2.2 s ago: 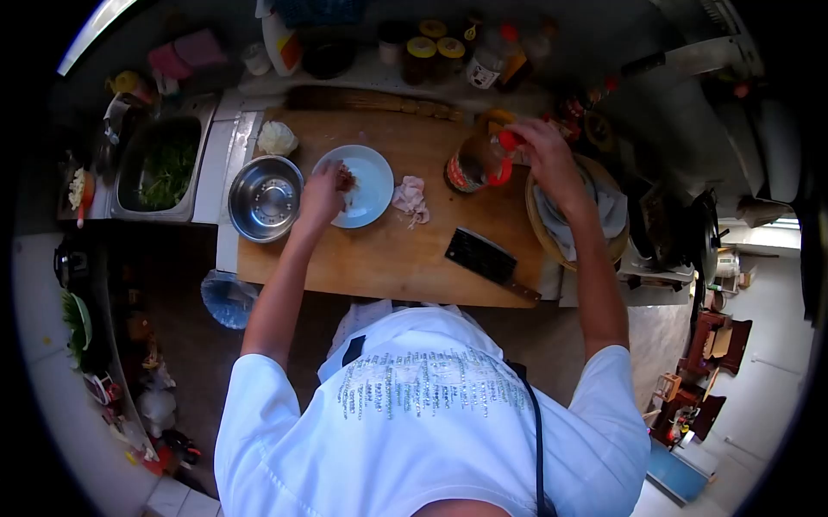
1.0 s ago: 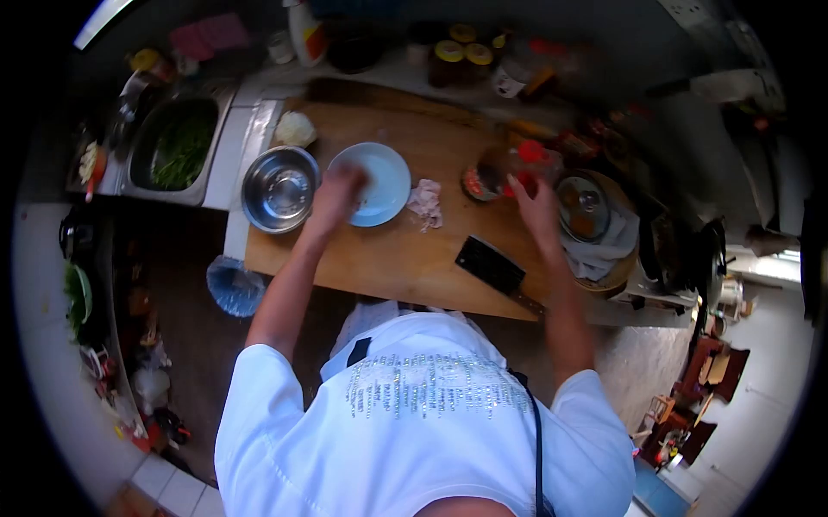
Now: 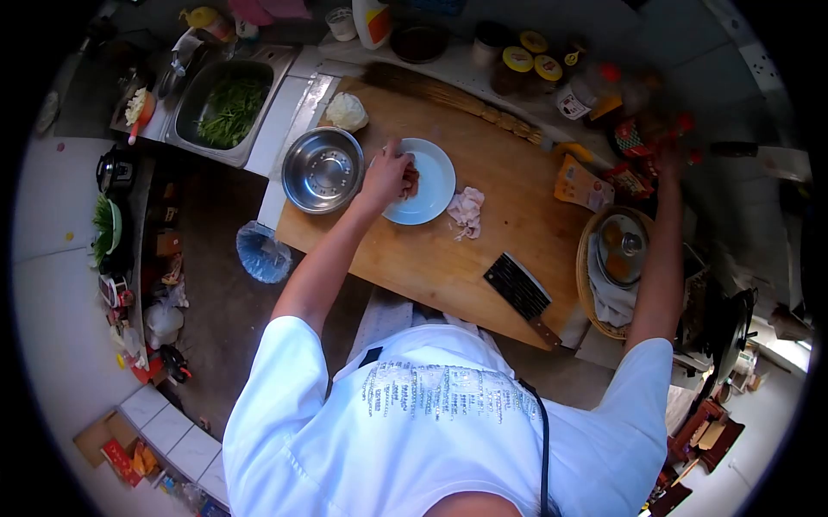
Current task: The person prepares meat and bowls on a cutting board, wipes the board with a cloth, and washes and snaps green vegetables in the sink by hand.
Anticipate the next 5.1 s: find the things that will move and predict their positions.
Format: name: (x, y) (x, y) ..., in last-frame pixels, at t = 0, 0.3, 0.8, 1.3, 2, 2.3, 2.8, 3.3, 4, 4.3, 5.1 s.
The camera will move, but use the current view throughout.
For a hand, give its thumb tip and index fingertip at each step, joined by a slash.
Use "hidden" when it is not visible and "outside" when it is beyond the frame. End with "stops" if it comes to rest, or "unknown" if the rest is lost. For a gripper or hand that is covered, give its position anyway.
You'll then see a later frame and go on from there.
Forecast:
light blue plate: (414, 181) (414, 181) (414, 181) (414, 182) (417, 167) stops
brown marinated meat pieces: (409, 180) (407, 176) (408, 171) (409, 168) (416, 151) (410, 151) (399, 151) stops
pale pink pork fat slices: (466, 211) (466, 211) (466, 211) (466, 211) (466, 211) (466, 211) (466, 211) (466, 211) (466, 211) (481, 215) (484, 222)
black cleaver with wooden handle: (519, 288) (519, 288) (519, 288) (519, 288) (519, 288) (519, 288) (521, 287) (521, 284) (495, 236) (492, 234) (487, 231)
left hand: (405, 180)/(406, 163) (402, 175)/(407, 163) (403, 177)/(408, 165) (393, 171)/(402, 161) (408, 156)/(411, 145) (411, 152)/(414, 145) (375, 168)/(380, 153) (416, 192)/(425, 172) (462, 229)/(453, 192) (479, 231)/(474, 203) (440, 191)/(438, 186)
right hand: (659, 139)/(666, 139) (672, 163)/(678, 165) (501, 221)/(499, 216) (426, 211)/(424, 208) (435, 194)/(432, 192) (443, 198)/(441, 201) (540, 323)/(549, 317) (534, 331)/(544, 323) (491, 274)/(492, 282) (482, 272)/(485, 279) (484, 269)/(485, 278)

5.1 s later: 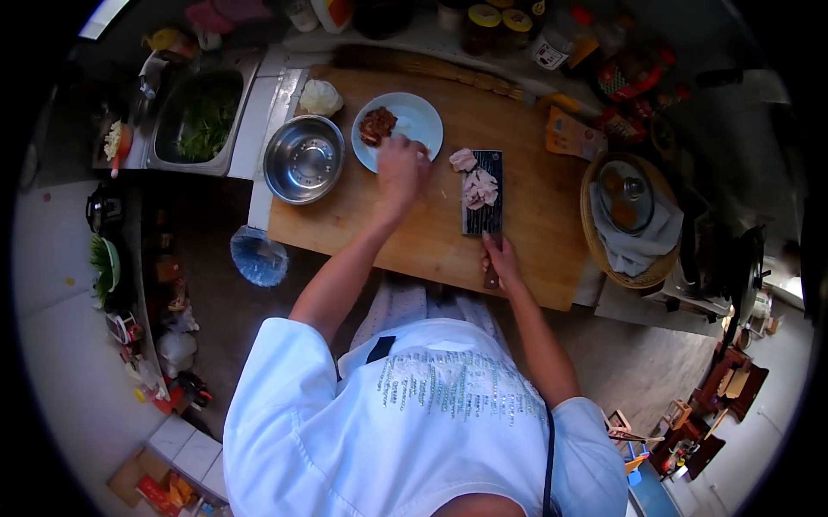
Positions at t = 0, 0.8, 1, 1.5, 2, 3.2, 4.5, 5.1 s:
pale pink pork fat slices: (477, 185) (477, 182) (477, 182) (478, 182) hidden (482, 175) (415, 142) (421, 133)
black cleaver with wooden handle: (483, 195) (483, 193) (483, 193) (483, 193) hidden (487, 187) (519, 198) (530, 202)
left hand: (426, 158)/(423, 152) (370, 126)/(374, 115) (379, 130)/(383, 112) (380, 134)/(387, 120) (386, 131)/(391, 125) (478, 197)/(475, 159) (437, 204)/(441, 191) (415, 147)/(418, 137)

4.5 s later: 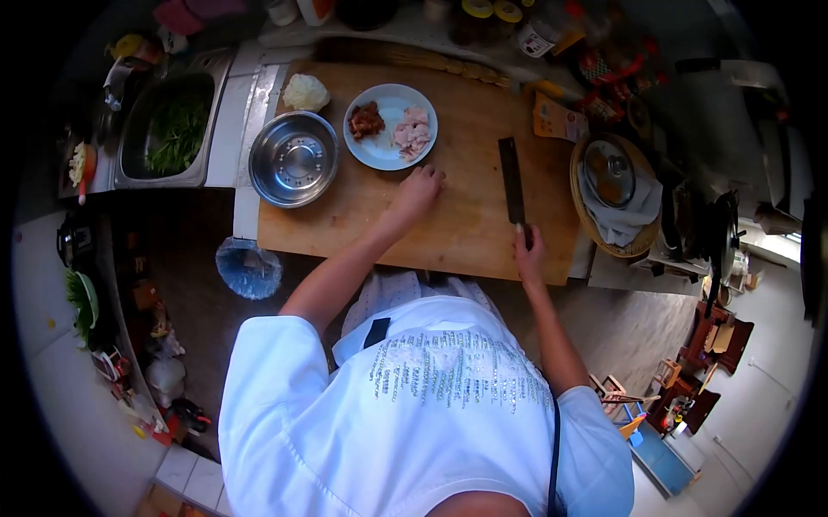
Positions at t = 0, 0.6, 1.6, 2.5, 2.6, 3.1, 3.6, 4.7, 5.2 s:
light blue plate: (391, 127) (391, 127) (391, 127) (390, 128) (393, 128) (468, 123) (472, 113) stops
brown marinated meat pieces: (366, 121) (366, 121) (366, 121) (365, 121) (370, 122) (445, 114) (432, 115) (432, 115) hidden
pale pink pork fat slices: (411, 133) (417, 124) (420, 127) (413, 133) (415, 134) (487, 131) (477, 132) (477, 132) hidden
black cleaver with wooden handle: (512, 182) (523, 185) (529, 203) stops
stainless steel bowl: (294, 159) (294, 159) (294, 159) (294, 159) (294, 159) (294, 159) (291, 160) (241, 264) (451, 127)
left hand: (438, 194)/(441, 181) (414, 138)/(417, 128) (417, 149)/(423, 135) (319, 214)/(317, 194) (305, 224)/(303, 202) (274, 228)/(274, 212) (234, 273)/(226, 261) (191, 336)/(184, 327) (251, 238)/(245, 220)
right hand: (517, 228)/(519, 232) (531, 234)/(532, 232) (585, 177)/(592, 170) (429, 136)/(423, 134) (435, 137)/(432, 133) (504, 135)/(499, 136) (330, 189)/(319, 181) (268, 256)/(264, 265) (493, 156)/(490, 147)

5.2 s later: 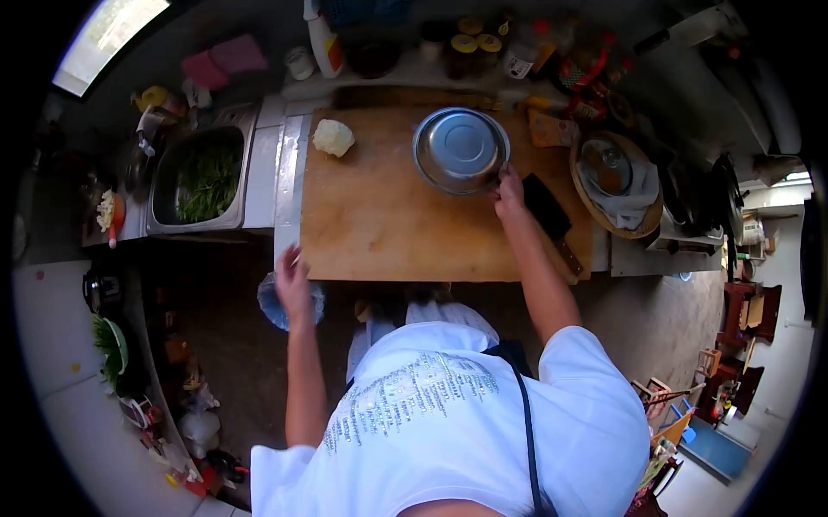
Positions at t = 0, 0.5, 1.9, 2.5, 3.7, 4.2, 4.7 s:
left hand: (301, 256)/(293, 243) (399, 139)/(410, 138) (353, 239)/(347, 229) (266, 359)/(261, 351) (263, 331)/(262, 316) (276, 338)/(275, 324) (277, 346)/(276, 333)
right hand: (502, 167)/(498, 161) (509, 155)/(505, 141) (464, 85)/(460, 79) (452, 213)/(451, 203) (412, 220)/(414, 214) (451, 214)/(454, 209) (413, 241)/(414, 236)

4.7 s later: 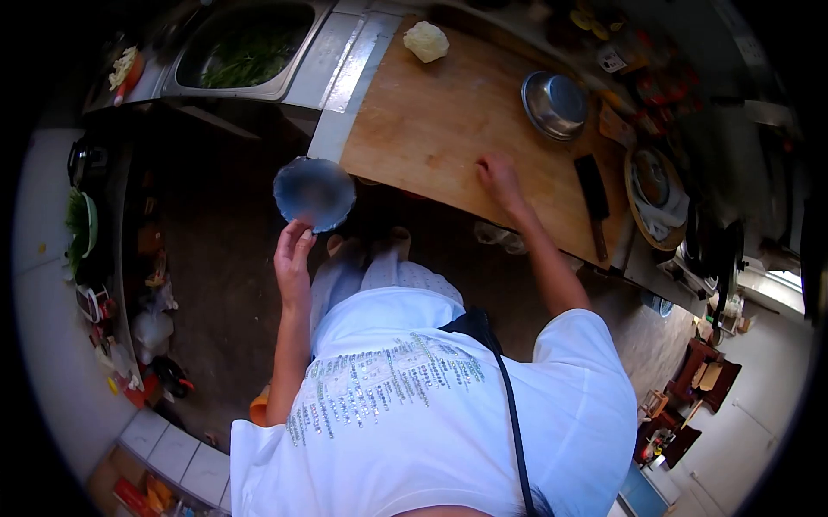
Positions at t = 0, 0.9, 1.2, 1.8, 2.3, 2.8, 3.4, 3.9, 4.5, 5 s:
small grey wiping cloth: hidden hidden hidden hidden outside outside outside outside outside (325, 157)
left hand: (304, 233)/(305, 217) (208, 205)/(213, 193) (152, 184)/(163, 174) (138, 96)/(160, 89) (201, 59)/(211, 57) (283, 53)/(291, 56) (279, 45)/(289, 47) (276, 35)/(285, 37) (275, 48)/(282, 52) (265, 45)/(275, 48)
right hand: (480, 168)/(482, 164) (314, 197)/(306, 185) (309, 190)/(312, 177) (314, 190)/(318, 184) (268, 50)/(266, 46) (304, 59)/(306, 60) (299, 46)/(301, 49) (268, 38)/(275, 35) outside (318, 145)/(334, 144)

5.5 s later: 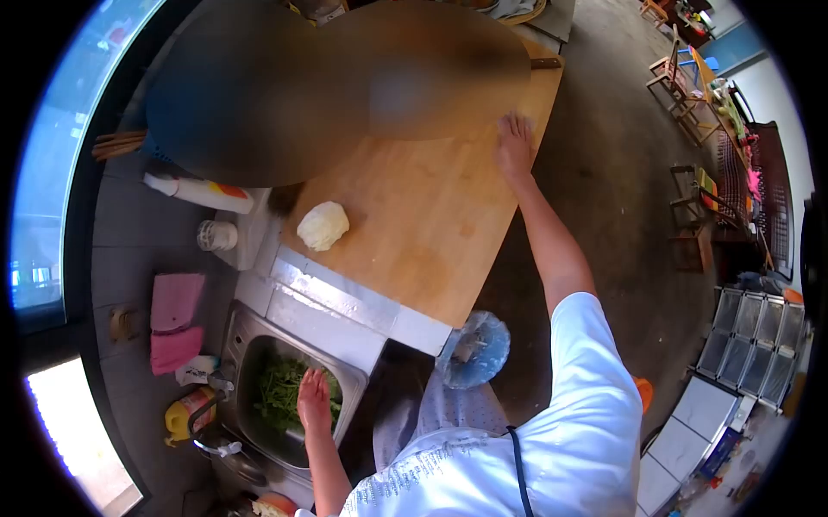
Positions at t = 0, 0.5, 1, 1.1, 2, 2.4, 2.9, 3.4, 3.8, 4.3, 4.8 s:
small grey wiping cloth: (515, 127) (467, 156) (491, 160) (489, 159) (438, 261) (385, 283) (468, 203) (438, 293) (460, 339) (346, 334) (346, 334)
left hand: (308, 379)/(309, 369) (323, 357)/(323, 347) (329, 361)/(330, 349) (329, 364)/(330, 352) (339, 366)/(342, 354) (342, 396)/(343, 385) (344, 399)/(345, 387) (334, 414)/(335, 399) (316, 437)/(317, 425) (295, 447)/(297, 439) (309, 360)/(310, 355)
right hand: (504, 131)/(502, 111) (473, 175)/(457, 156) (512, 161)/(518, 139) (505, 161)/(511, 134) (457, 265)/(431, 258) (403, 284)/(384, 288) (471, 224)/(460, 216) (450, 309)/(428, 312) (459, 355)/(444, 352) (297, 391)/(299, 389) (317, 349)/(319, 341)

